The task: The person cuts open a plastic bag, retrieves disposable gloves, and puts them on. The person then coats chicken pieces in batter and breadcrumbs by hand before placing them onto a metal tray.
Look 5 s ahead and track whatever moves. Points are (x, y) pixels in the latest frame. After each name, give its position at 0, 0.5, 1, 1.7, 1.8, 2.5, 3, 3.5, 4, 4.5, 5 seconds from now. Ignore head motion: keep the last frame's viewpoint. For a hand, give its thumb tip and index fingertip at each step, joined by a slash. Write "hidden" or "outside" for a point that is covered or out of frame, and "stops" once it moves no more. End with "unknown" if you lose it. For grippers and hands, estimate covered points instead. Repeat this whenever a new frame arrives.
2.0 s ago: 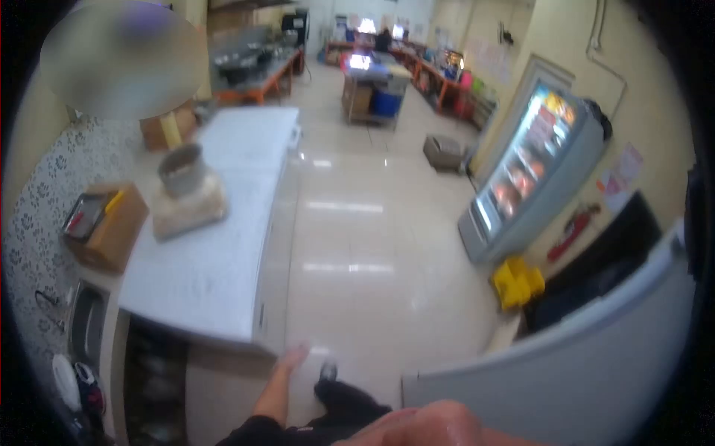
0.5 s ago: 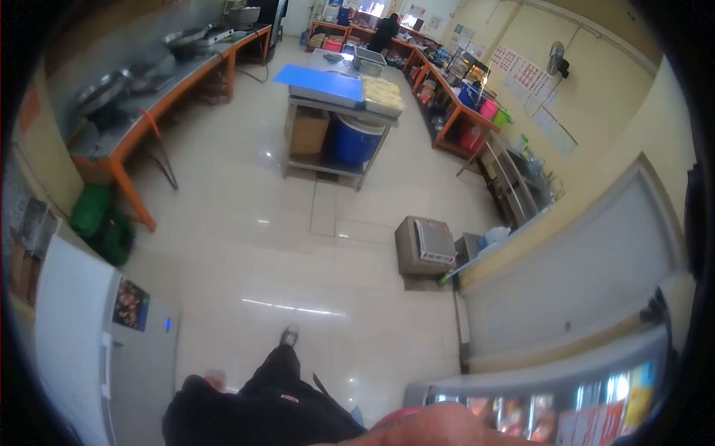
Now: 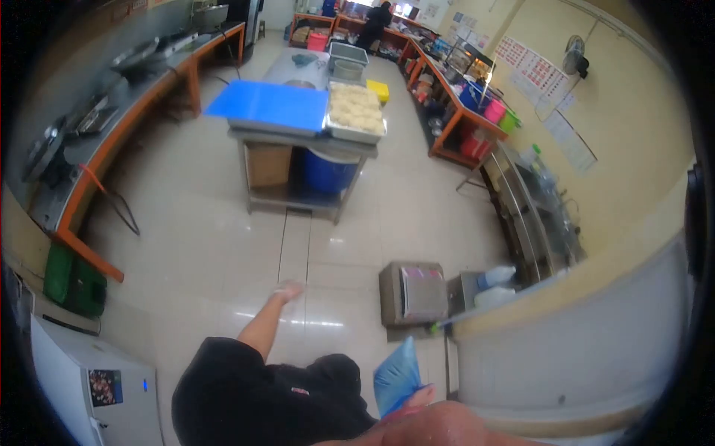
blue plastic bag of breadcrumbs: (398, 377) (460, 232) (474, 125) (407, 44) (391, 38) (335, 44) (323, 51) (326, 47) (331, 46) (334, 48) (337, 38)
metal scissors: hidden hidden hidden hidden (324, 62) (324, 62) (317, 66) (317, 62) (318, 43) (318, 53) (305, 51)
left hand: (300, 293)/(301, 288) (391, 159)/(389, 159) (409, 85)/(408, 85) (389, 76)/(385, 77) (384, 75)/(380, 75) (355, 50)/(350, 52) (318, 51)/(312, 54) (320, 49)/(316, 50) (324, 46)/(322, 48) (324, 46)/(323, 46) (324, 39)/(321, 39)
right hand: (431, 384)/(423, 387) (489, 221)/(486, 228) (499, 109)/(496, 113) (416, 24)/(415, 26) (400, 15)/(398, 18) (325, 41)/(323, 42) (319, 63)/(314, 64) (319, 59)/(313, 60) (325, 42)/(318, 39) (328, 50)/(320, 51) (313, 48)/(307, 46)

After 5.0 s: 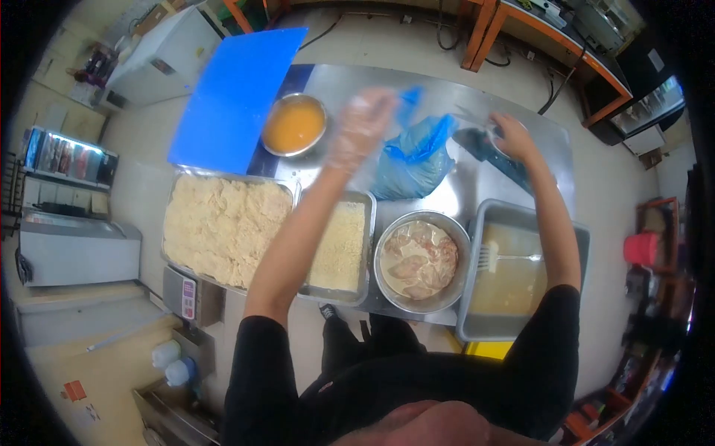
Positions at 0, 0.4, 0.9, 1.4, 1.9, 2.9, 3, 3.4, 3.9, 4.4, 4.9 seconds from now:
blue plastic bag of breadcrumbs: (413, 159) (413, 159) (428, 166) (151, 311) (274, 317) (295, 317) (298, 316) (293, 323) (293, 325) (271, 342) (312, 360)
metal scissors: (487, 128) (501, 175) (513, 178) stops
blue plastic bag corner scrap: (409, 104) (488, 195) stops
left hand: (402, 107)/(398, 100) (447, 161)/(434, 121) (431, 135)/(428, 132) (236, 205)/(257, 151) (301, 280)/(344, 282) (308, 285)/(346, 279) (313, 281)/(350, 279) (301, 285)/(342, 293) unknown
right hand: (490, 142)/(488, 121) (510, 188)/(510, 166) (469, 153)/(472, 136) (351, 223)/(355, 216) (331, 247)/(348, 257) (338, 244)/(357, 246) (335, 246)/(352, 252) (333, 257)/(345, 264) (341, 260)/(351, 254) (327, 311)/(335, 313) (321, 401)/(321, 396)

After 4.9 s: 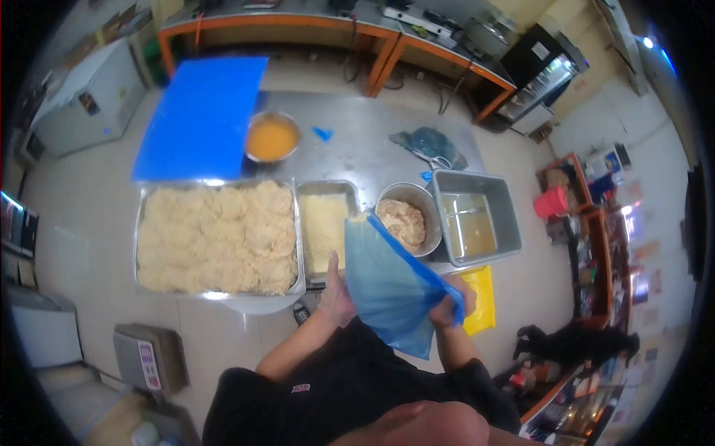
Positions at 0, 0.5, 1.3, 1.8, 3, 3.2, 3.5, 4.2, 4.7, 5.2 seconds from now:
blue plastic bag of breadcrumbs: (393, 284) (386, 213) (384, 156) stops
left hand: (336, 255)/(364, 253) (340, 193)/(354, 187) (344, 228)/(324, 212) (359, 225)/(345, 207) (124, 370)/(128, 372) (99, 360)/(104, 363) (83, 309)/(87, 313) (59, 186)/(62, 190) (68, 155)/(71, 161) (70, 120)/(72, 125)
right hand: (439, 281)/(434, 282) (456, 185)/(454, 182) (414, 128)/(412, 129) (412, 135)/(413, 136) (65, 197)/(63, 199) (45, 196)/(42, 201) (39, 196)/(37, 201) (71, 96)/(67, 101) (84, 67)/(80, 70) (108, 43)/(106, 44)

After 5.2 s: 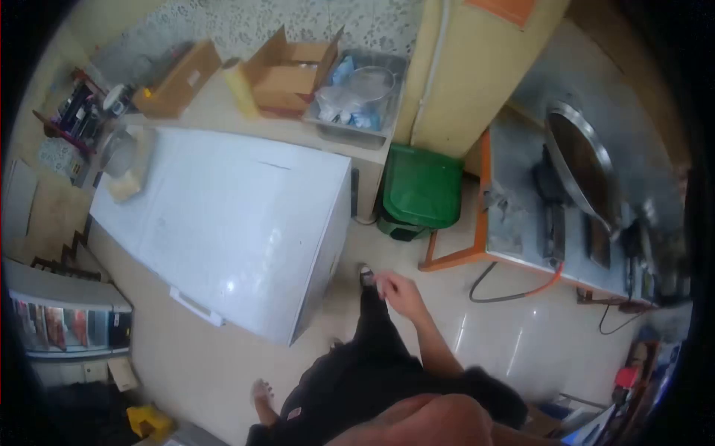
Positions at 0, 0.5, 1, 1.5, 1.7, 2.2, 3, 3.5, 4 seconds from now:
crumpled clear plastic bag: (338, 98) (340, 102) (364, 84) hidden hidden hidden hidden hidden hidden
left hand: (261, 375)/(264, 375) (301, 374)/(306, 371) (292, 376)/(296, 376) (274, 357)/(278, 359) (291, 350)/(291, 352) (423, 420)/(425, 412) unknown
right hand: (387, 286)/(376, 283) (354, 122)/(367, 111) (369, 105)/(374, 92) (410, 378)/(413, 377) (402, 438)/(400, 440) outside outside outside outside

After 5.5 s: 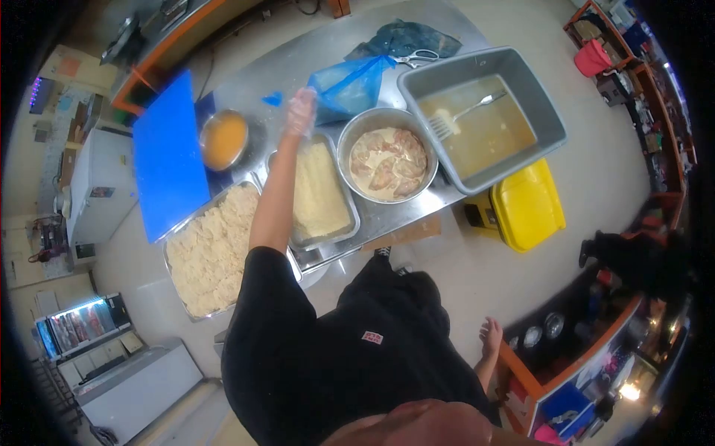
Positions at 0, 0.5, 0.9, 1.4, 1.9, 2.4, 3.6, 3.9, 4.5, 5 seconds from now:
crumpled clear plastic bag: hidden hidden hidden hidden hidden hidden hidden hidden (66, 130) (85, 112)
left hand: (311, 97)/(309, 94) (360, 148)/(358, 134) (346, 211)/(324, 198) (324, 168)/(304, 159) (202, 311)/(175, 290) (156, 357)/(158, 358) (118, 288)/(124, 282) (117, 280)/(122, 276) (75, 225)/(77, 225) (73, 207)/(73, 204)
right hand: (490, 318)/(486, 318) (538, 234)/(533, 235) (509, 118)/(494, 109) (443, 182)/(435, 182) (252, 301)/(251, 298) (165, 363)/(166, 360) (88, 211)/(92, 214) (76, 203)/(78, 203) (74, 132)/(76, 131) (88, 112)/(90, 110)

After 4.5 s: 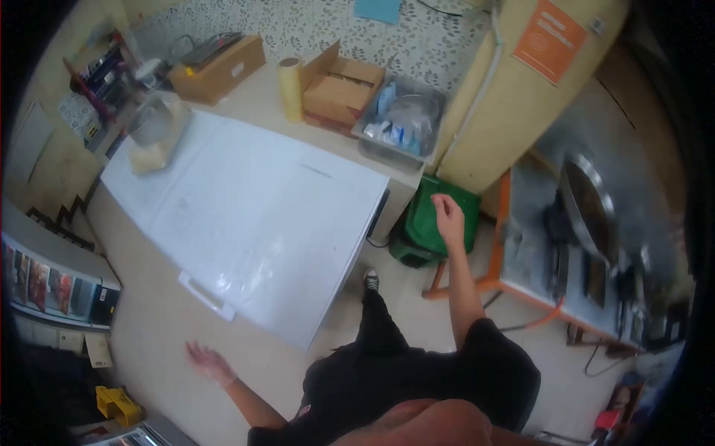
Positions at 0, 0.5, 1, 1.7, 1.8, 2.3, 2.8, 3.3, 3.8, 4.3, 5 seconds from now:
crumpled clear plastic bag: (411, 113) (404, 106) (429, 64) (410, 110) stops
knotted blue plastic bag: (403, 137) (403, 137) (403, 137) (400, 135) (398, 127) (400, 138) (403, 138) (395, 132) (393, 126) (384, 131) (384, 131)
clear disposable plastic glove: hidden hidden hidden hidden hidden hidden (418, 136) (421, 134) (422, 122) (394, 130) (401, 248)
left hand: (191, 356)/(190, 341) (232, 347)/(228, 327) (232, 296)/(229, 279) (250, 279)/(247, 266) (250, 291)/(247, 277) (254, 305)/(252, 292) (255, 310)/(252, 297) (258, 283)/(254, 275) (263, 282)/(258, 277) (343, 166)/(343, 169) (383, 234)/(379, 238)
right hand: (437, 193)/(435, 192) (402, 111)/(403, 112) (437, 63)/(435, 65) (403, 134)/(412, 136) (405, 127)/(411, 131) (396, 137)/(402, 126) (416, 117)/(412, 125) (421, 117)/(417, 119) (423, 101)/(417, 108) (415, 128)/(414, 121) (415, 248)/(427, 232)

